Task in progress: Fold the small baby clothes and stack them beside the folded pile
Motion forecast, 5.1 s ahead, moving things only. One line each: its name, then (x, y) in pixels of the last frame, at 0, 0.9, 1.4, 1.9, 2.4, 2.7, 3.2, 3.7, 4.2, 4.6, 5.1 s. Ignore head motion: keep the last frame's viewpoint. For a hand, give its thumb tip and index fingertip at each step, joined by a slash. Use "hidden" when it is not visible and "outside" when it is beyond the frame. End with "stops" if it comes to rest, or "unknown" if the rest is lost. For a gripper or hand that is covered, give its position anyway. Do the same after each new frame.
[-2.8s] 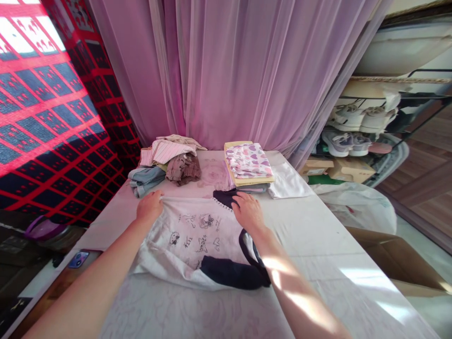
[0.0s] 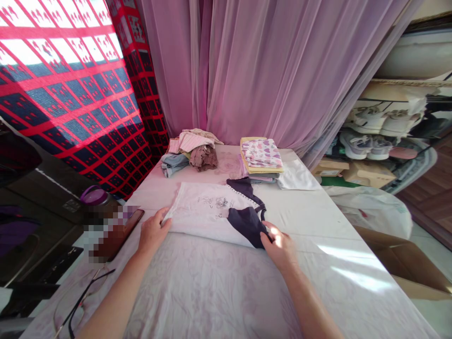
left hand: (169, 219)/(167, 210) (193, 223)/(192, 210) (188, 221)/(184, 209) (183, 228)/(181, 217) (181, 229)/(180, 217) (180, 228)/(179, 216) (212, 256)/(216, 236) (199, 243)/(203, 229) (193, 233)/(195, 233) (195, 234)/(195, 229) (172, 231)/(176, 221)
right hand: (262, 233)/(260, 224) (232, 229)/(231, 215) (236, 225)/(234, 216) (242, 223)/(239, 222) (245, 225)/(241, 221) (246, 225)/(241, 222) (246, 226)/(241, 222) (247, 228)/(242, 222) (223, 244)/(219, 240) (224, 236)/(221, 237) (221, 238)/(219, 236)

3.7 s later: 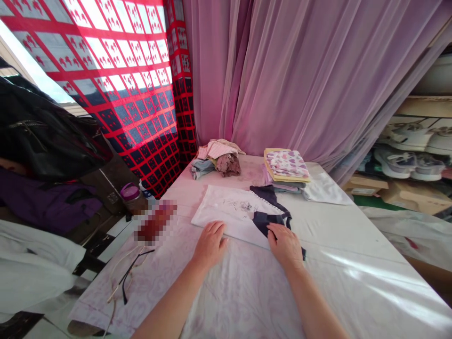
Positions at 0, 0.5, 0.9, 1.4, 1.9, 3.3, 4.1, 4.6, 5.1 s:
left hand: (225, 239)/(229, 226) (220, 229)/(221, 230) (221, 231)/(221, 226) (200, 225)/(204, 217) (197, 225)/(202, 219) (191, 218)/(192, 220) (191, 224)/(191, 219) (217, 224)/(217, 212) (217, 224)/(214, 212)
right hand: (271, 232)/(266, 227) (248, 243)/(244, 239) (249, 236)/(245, 237) (246, 237)/(244, 236) (248, 239)/(244, 240) (249, 240)/(246, 240) (248, 241)/(246, 245) (238, 243)/(239, 226) (245, 228)/(244, 220)

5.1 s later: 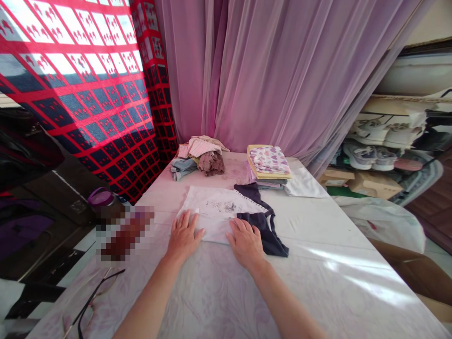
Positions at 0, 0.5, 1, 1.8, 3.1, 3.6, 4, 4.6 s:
left hand: (200, 229)/(197, 215) (201, 229)/(195, 214) (180, 223)/(178, 215) (178, 224)/(176, 225) (174, 223)/(168, 234) (197, 230)/(201, 220) (200, 232)/(201, 218) (202, 231)/(201, 218)
right hand: (229, 232)/(228, 222) (215, 239)/(215, 224) (233, 238)/(230, 228) (234, 239)/(231, 230) (234, 239)/(230, 230) (234, 239)/(231, 230) (234, 239)/(230, 228) (247, 231)/(245, 222)

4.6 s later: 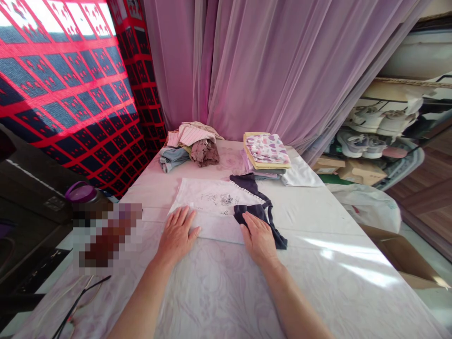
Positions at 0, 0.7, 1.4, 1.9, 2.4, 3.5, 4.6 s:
left hand: (197, 227)/(195, 212) (242, 252)/(244, 233) (226, 221)/(231, 211) (235, 214)/(238, 204) (238, 215)/(238, 205) (241, 227)/(242, 210) (200, 216)/(201, 204)
right hand: (244, 225)/(242, 215) (259, 208)/(260, 211) (245, 240)/(238, 240) (247, 241)/(239, 238) (249, 235)/(243, 236) (249, 242)/(248, 224) (247, 246)/(245, 227)

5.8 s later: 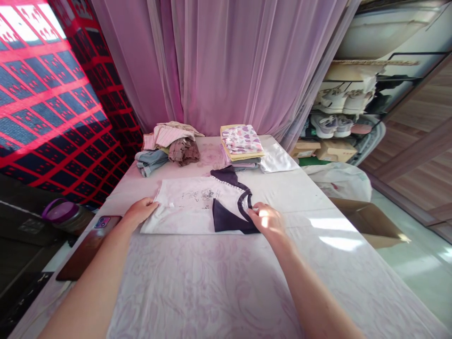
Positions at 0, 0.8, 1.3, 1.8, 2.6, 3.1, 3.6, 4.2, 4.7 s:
left hand: (159, 204)/(157, 209) (160, 204)/(155, 206) (165, 201)/(164, 195) (182, 200)/(180, 191) (170, 183)/(172, 178) (162, 187)/(165, 187) (159, 198)/(165, 198) (195, 207)/(197, 196) (215, 210)/(216, 195)
right hand: (250, 210)/(251, 211) (249, 195)/(251, 196) (250, 191)/(246, 187) (240, 183)/(241, 182) (229, 175)/(229, 173) (234, 179)/(229, 179) (242, 203)/(230, 196) (244, 209)/(232, 204) (240, 208)/(232, 205)

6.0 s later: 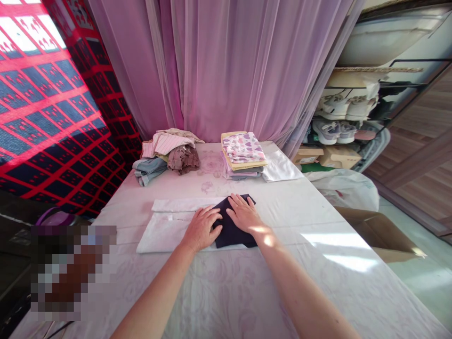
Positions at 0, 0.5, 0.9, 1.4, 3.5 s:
left hand: (219, 226)/(223, 220) (201, 212)/(202, 203) (174, 214)/(173, 203) (174, 214)/(174, 203) unknown
right hand: (229, 208)/(227, 199) (238, 208)/(241, 198) (239, 208)/(241, 198) (207, 216)/(207, 204) (210, 234)/(209, 217)

